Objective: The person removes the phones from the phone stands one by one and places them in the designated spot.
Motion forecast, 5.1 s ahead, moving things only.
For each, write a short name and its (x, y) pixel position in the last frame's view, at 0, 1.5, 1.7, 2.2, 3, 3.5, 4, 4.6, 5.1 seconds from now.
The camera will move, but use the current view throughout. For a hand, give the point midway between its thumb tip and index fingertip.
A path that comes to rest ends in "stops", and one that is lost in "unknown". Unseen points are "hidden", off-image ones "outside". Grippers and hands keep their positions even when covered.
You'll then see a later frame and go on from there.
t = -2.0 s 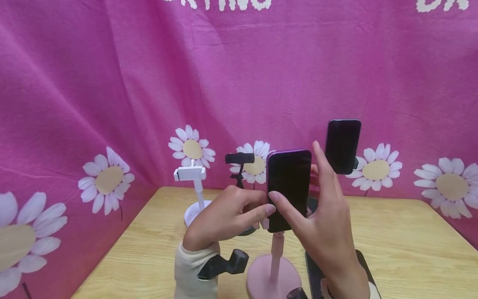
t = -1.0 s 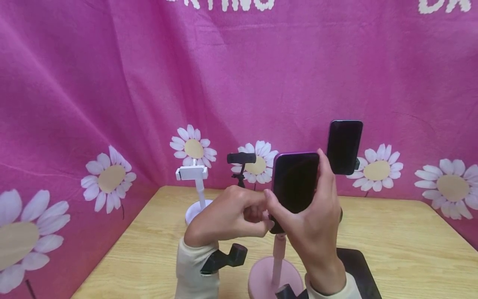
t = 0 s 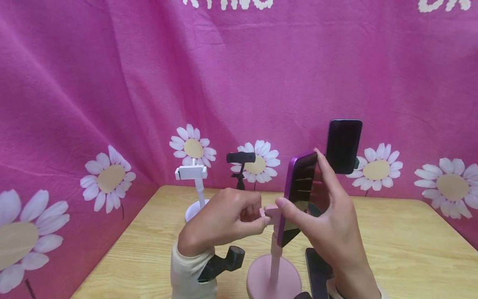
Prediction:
purple-edged smartphone: (297, 198) (300, 206) (298, 209) (290, 244) (289, 284) stops
pink phone stand: (276, 248) (255, 239) (246, 236) (231, 231) (228, 232) (223, 232) (208, 228) (183, 223) (165, 217)
left hand: (263, 217) (244, 208) (235, 206) (220, 203) (216, 203) (211, 200) (193, 188) (168, 180) (146, 176)
right hand: (297, 173) (296, 177) (291, 182) (282, 217) (283, 256) stops

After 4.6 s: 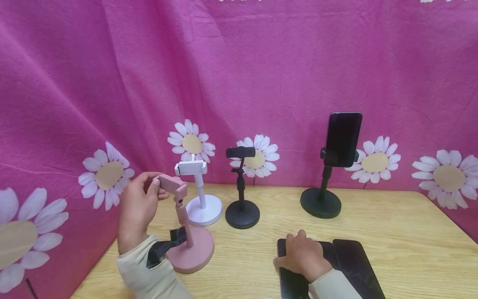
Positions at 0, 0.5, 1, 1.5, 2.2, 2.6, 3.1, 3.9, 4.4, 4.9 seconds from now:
pink phone stand: (184, 219) (165, 214) stops
left hand: (167, 176) (145, 173) (143, 170) (144, 160) (203, 145) (243, 149) (295, 159) (319, 145) stops
right hand: (284, 250) (284, 250) (284, 250) (281, 236) (295, 194) (321, 176) (356, 163) (368, 153) (364, 151) (357, 153)

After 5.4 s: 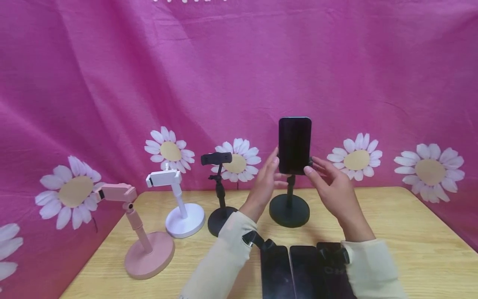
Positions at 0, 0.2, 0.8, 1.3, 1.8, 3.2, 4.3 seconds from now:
blue-edged smartphone: (294, 146) (285, 149) (274, 157) (275, 157) (274, 154) (218, 192) (216, 200)
dark green phone stand: (291, 190) (284, 193) (271, 203) (271, 203) (268, 198) (222, 252) (220, 252)
left hand: (280, 150) (274, 154) (264, 166) (265, 165) (262, 164) (214, 207) (215, 214)
right hand: (309, 162) (300, 167) (290, 173) (289, 172) (289, 170) (241, 211) (239, 213)

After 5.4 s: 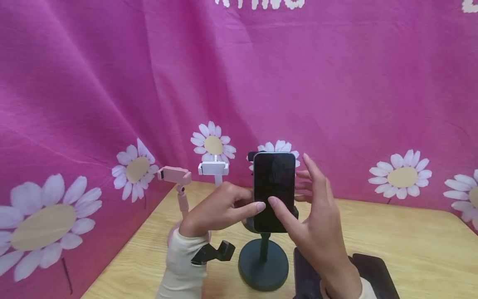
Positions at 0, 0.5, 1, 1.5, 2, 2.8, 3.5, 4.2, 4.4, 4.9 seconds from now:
blue-edged smartphone: (274, 192) (272, 189) (272, 189) (272, 190) (271, 190) (272, 189) (280, 196) (270, 198) (268, 198) (324, 193)
left hand: (266, 206) (261, 208) (257, 211) (256, 209) (254, 211) (250, 210) stops
right hand: (287, 179) (270, 168) (269, 170) (271, 169) (270, 170) (271, 171) (279, 171) (267, 176) (268, 176) (328, 170)

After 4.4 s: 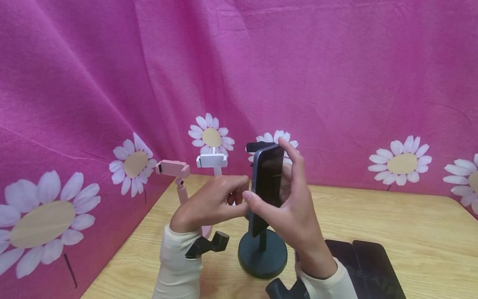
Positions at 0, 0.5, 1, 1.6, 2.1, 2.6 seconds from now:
blue-edged smartphone: (267, 189) (323, 183) (386, 208) (416, 253) (417, 269) hidden
dark green phone stand: (263, 238) (264, 230) (259, 229) (242, 217) (241, 217) hidden
left hand: (251, 200) (250, 199) (243, 196) (228, 187) (226, 186) unknown
right hand: (266, 167) (327, 159) (380, 183) (404, 240) (402, 257) unknown

